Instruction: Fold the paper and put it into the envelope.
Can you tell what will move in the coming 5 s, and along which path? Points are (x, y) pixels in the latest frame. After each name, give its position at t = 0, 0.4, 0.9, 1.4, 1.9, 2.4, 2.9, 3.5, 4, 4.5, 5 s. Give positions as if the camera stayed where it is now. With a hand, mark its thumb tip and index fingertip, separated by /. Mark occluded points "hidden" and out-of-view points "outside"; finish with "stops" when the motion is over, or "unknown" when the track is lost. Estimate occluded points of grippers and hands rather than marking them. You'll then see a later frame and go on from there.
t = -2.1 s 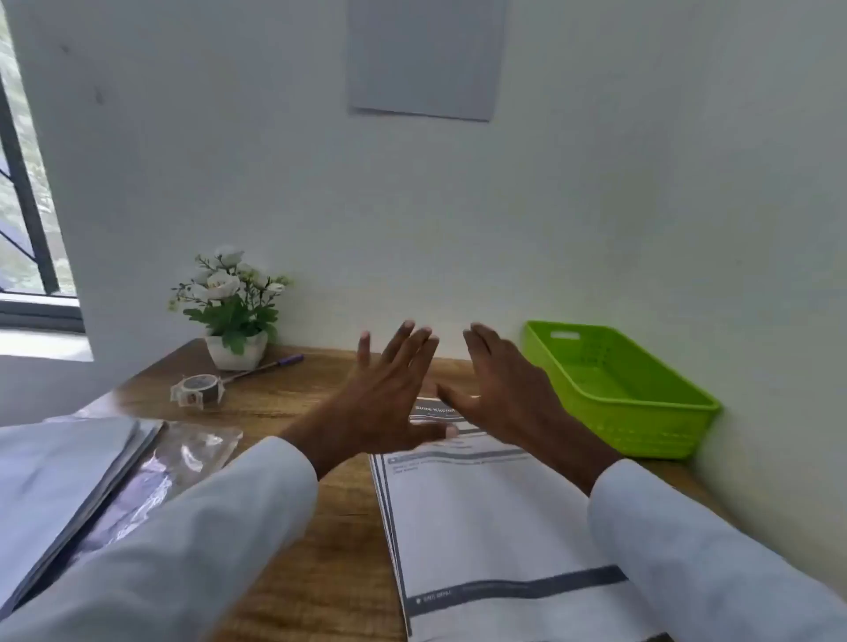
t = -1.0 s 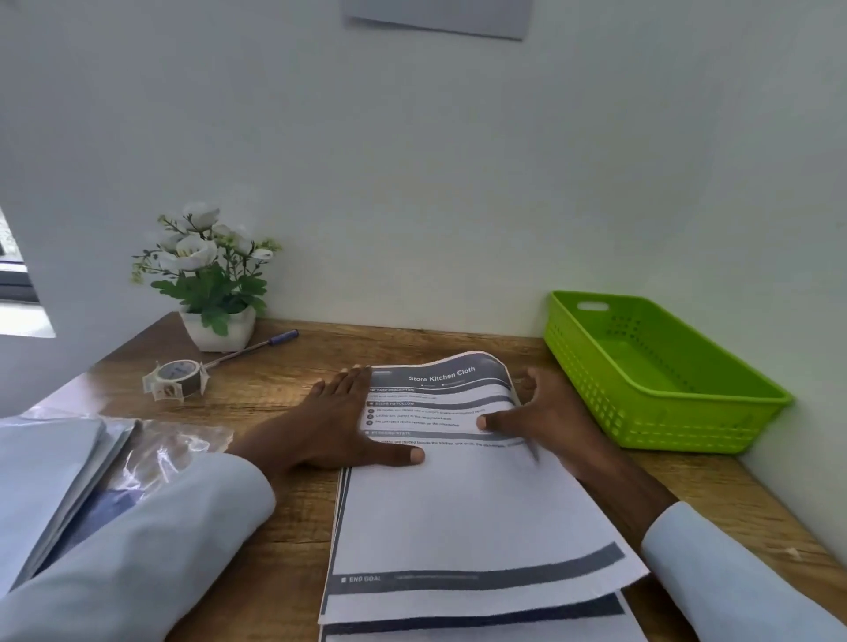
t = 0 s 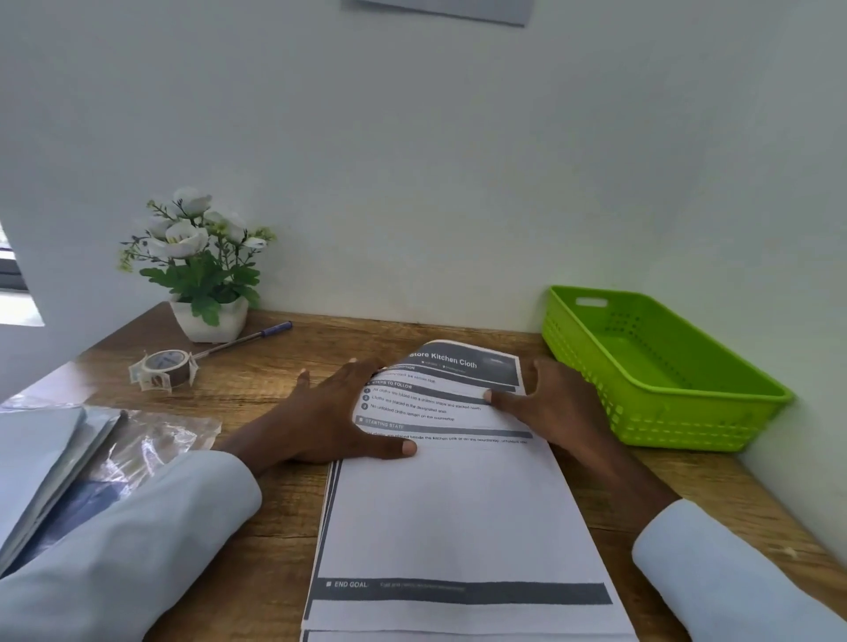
printed paper sheet: (453, 483) (451, 463) (449, 477) (457, 415) (436, 402) (438, 416) (445, 416) (440, 426) (444, 416) (446, 422) (439, 431)
left hand: (414, 444)/(389, 359) (415, 441)/(392, 341) (416, 437)/(383, 343) (392, 392)/(375, 338) (372, 377)/(376, 350) (345, 335)/(366, 355) (376, 380)/(361, 339) (377, 390)/(374, 345) (377, 386)/(368, 341) (379, 389)/(372, 347) (387, 359)/(385, 360)
right hand: (486, 389)/(517, 385) (487, 377)/(514, 350) (486, 406)/(485, 383) (506, 366)/(505, 351) (500, 399)/(488, 371) (505, 391)/(505, 384) (522, 400)/(515, 390) (506, 394)/(501, 368) (508, 387)/(522, 352) (440, 359)/(452, 372) (415, 373)/(420, 369)

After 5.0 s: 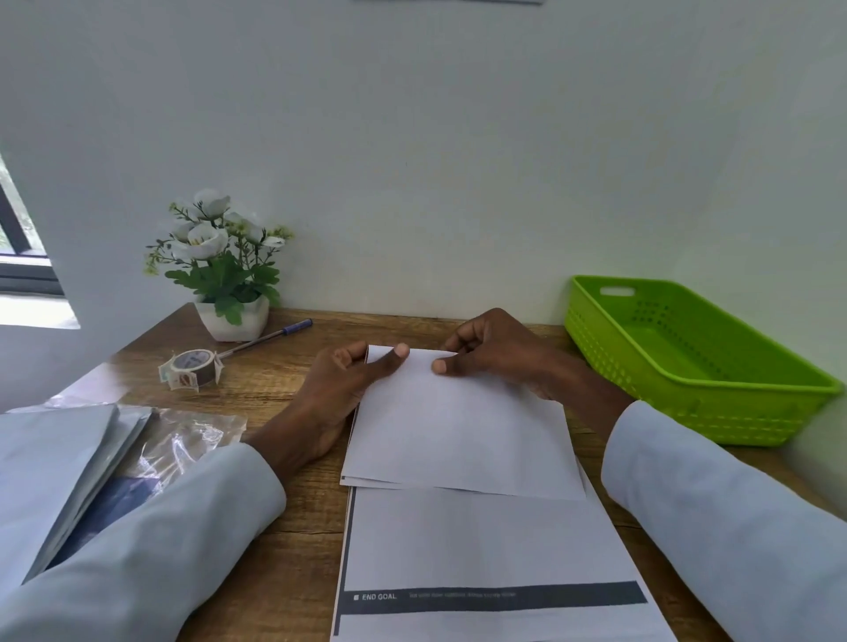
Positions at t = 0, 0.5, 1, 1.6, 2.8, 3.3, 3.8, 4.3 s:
printed paper sheet: (461, 426) (452, 427) (455, 399) (472, 372) (477, 396) (475, 407) stops
left hand: (406, 355)/(405, 355) (396, 348)/(399, 355) (377, 327)/(388, 337) (404, 371)/(412, 352) (419, 400)/(410, 355) (420, 414)/(414, 362) (415, 384)/(418, 370) (427, 383)/(424, 374)
right hand: (435, 368)/(440, 364) (488, 372)/(494, 374) (508, 406)/(495, 387) (530, 383)/(514, 361) (557, 360)/(540, 380) (459, 377)/(463, 382) (465, 384)/(458, 375) (457, 385)/(460, 375)

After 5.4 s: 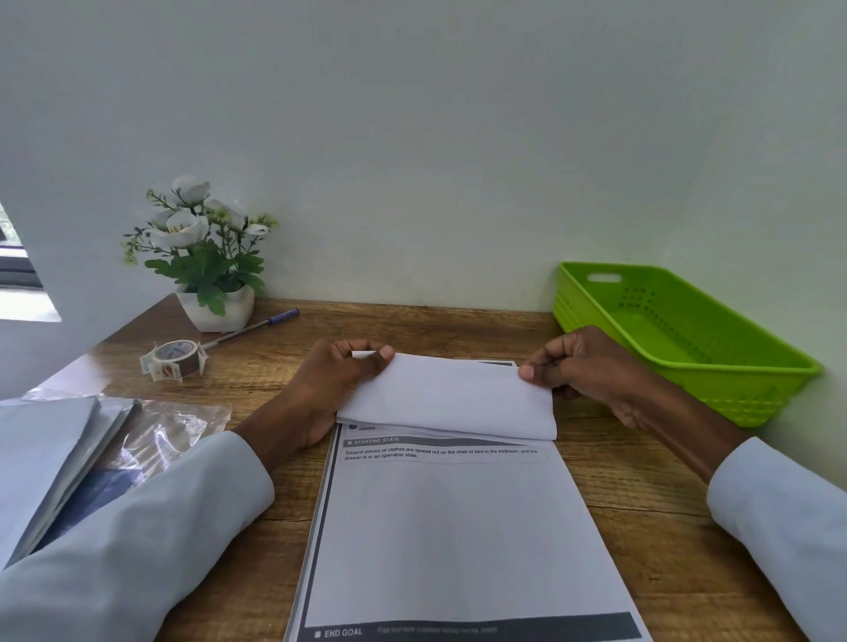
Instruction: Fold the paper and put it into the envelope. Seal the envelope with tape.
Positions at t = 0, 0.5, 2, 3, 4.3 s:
printed paper sheet: (450, 397) (479, 418) (460, 373) (453, 397) (453, 397)
white envelope: (34, 461) (34, 461) (34, 461) (34, 461) outside
left hand: (394, 353)/(396, 360) (412, 350)/(417, 368) (401, 381)/(386, 350) (191, 363)/(183, 378) (57, 330)/(66, 303)
right hand: (521, 375)/(521, 376) (439, 378)/(445, 381) (519, 396)/(521, 380) (159, 364)/(163, 370) (179, 332)/(184, 314)

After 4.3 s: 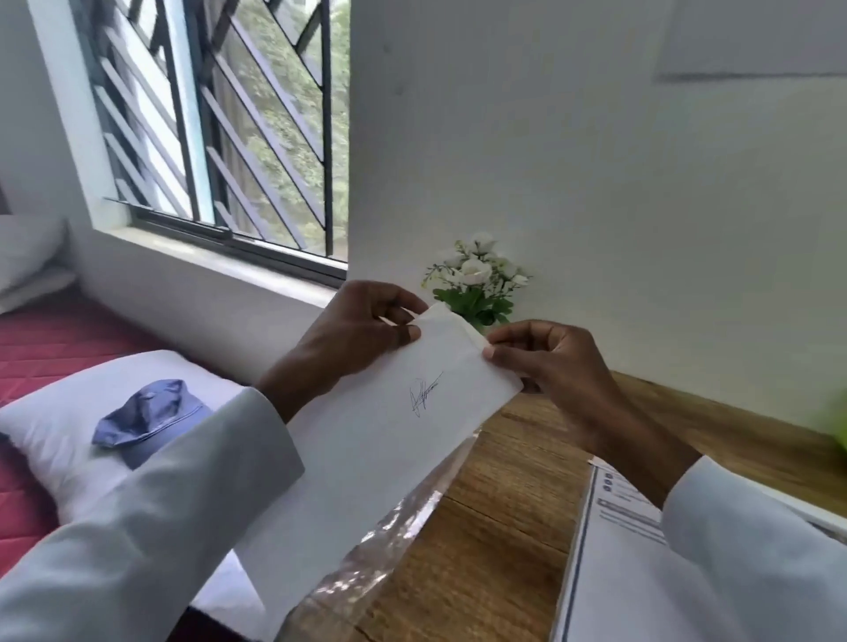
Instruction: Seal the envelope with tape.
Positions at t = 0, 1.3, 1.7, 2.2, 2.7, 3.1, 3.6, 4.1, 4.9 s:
printed paper sheet: (801, 508) (801, 508) (801, 508) (801, 508) (812, 506) outside outside outside hidden
white envelope: (371, 450) (635, 422) (644, 417) (565, 382) (551, 384) (539, 374) (569, 383) (576, 387) (599, 398)
left hand: (415, 332)/(425, 316) (676, 504)/(696, 378) (685, 505)/(683, 366) (587, 453)/(604, 351) (560, 452)/(591, 348) (552, 441)/(571, 333) (568, 454)/(627, 353) (580, 458)/(634, 359) (612, 460)/(650, 358)
right hand: (486, 353)/(488, 341) (747, 436)/(701, 406) (769, 416)/(710, 400) (727, 461)/(724, 460) (728, 484)/(727, 470) (834, 434)/(822, 417) (755, 456)/(739, 438) (793, 502)/(783, 481) (742, 455)/(732, 436)

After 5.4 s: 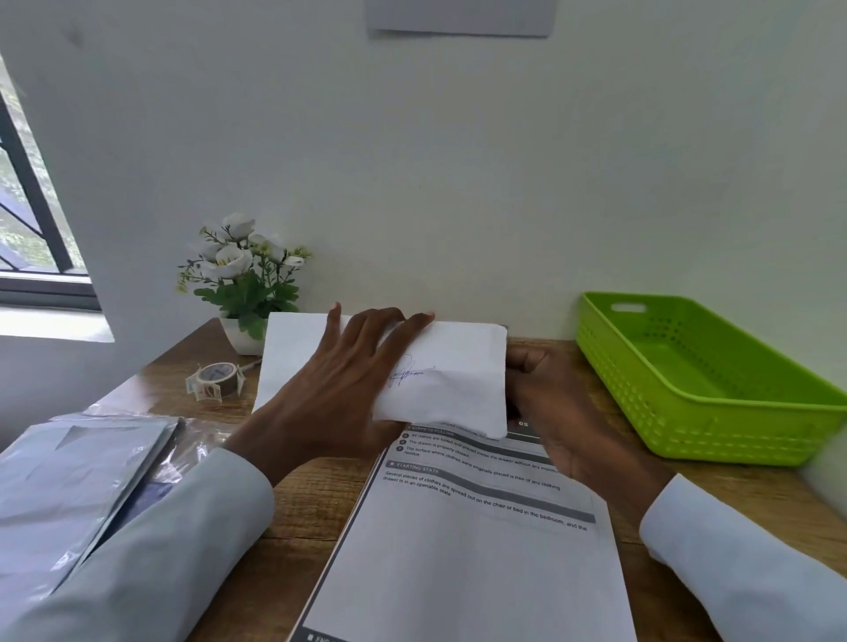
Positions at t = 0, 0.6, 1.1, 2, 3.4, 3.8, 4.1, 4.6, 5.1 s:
white envelope: (384, 371) (455, 298) (471, 347) (464, 350) (487, 403) (491, 449) (486, 449) (504, 451) (500, 418)
left hand: (421, 425)/(422, 314) (459, 375)/(382, 238) (439, 357)/(434, 329) (443, 328)/(444, 320) (356, 347)/(363, 348) (393, 376)/(390, 383) (377, 360)/(396, 371) (396, 392)/(394, 387) (390, 416)/(387, 402)
right hand: (481, 367)/(466, 369) (489, 328)/(496, 309) (497, 356)/(493, 335) (486, 322)/(478, 315) (470, 336)/(467, 340) (404, 388)/(406, 387) (390, 380)/(390, 372) (387, 365)/(391, 364) (394, 339)/(398, 338)

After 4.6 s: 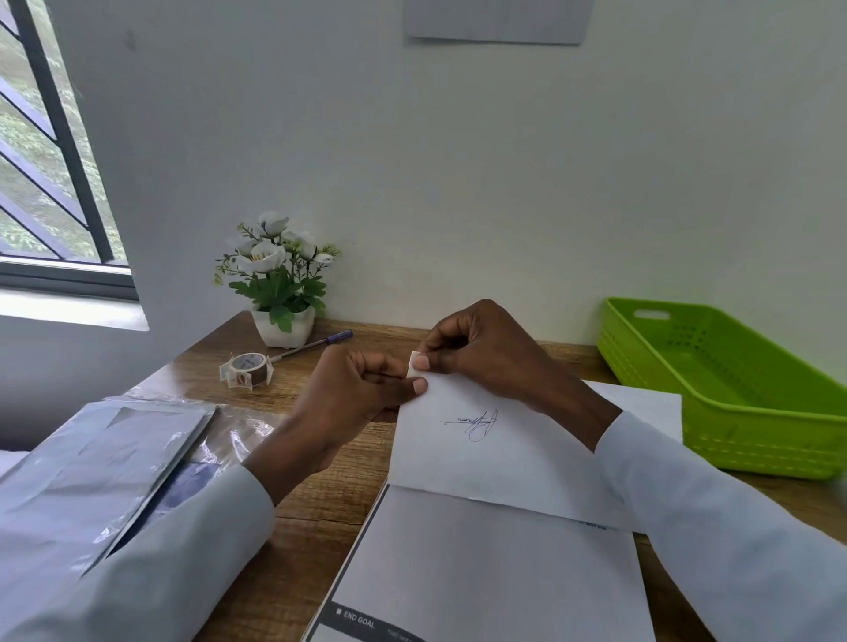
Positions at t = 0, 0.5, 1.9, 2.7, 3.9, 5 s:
white envelope: (527, 447) (523, 416) (440, 443) stops
small piece of tape: hidden hidden hidden hidden (234, 388) (508, 368)
left hand: (422, 386)/(420, 381) (415, 410)/(411, 396) (407, 450)/(402, 386) (217, 345)/(238, 337) (230, 364)/(247, 356) (502, 372)/(501, 375)
right hand: (413, 360)/(417, 359) (420, 335)/(424, 335) (473, 445)/(482, 396) (283, 355)/(283, 347) (237, 386)/(242, 370) (529, 378)/(525, 366)

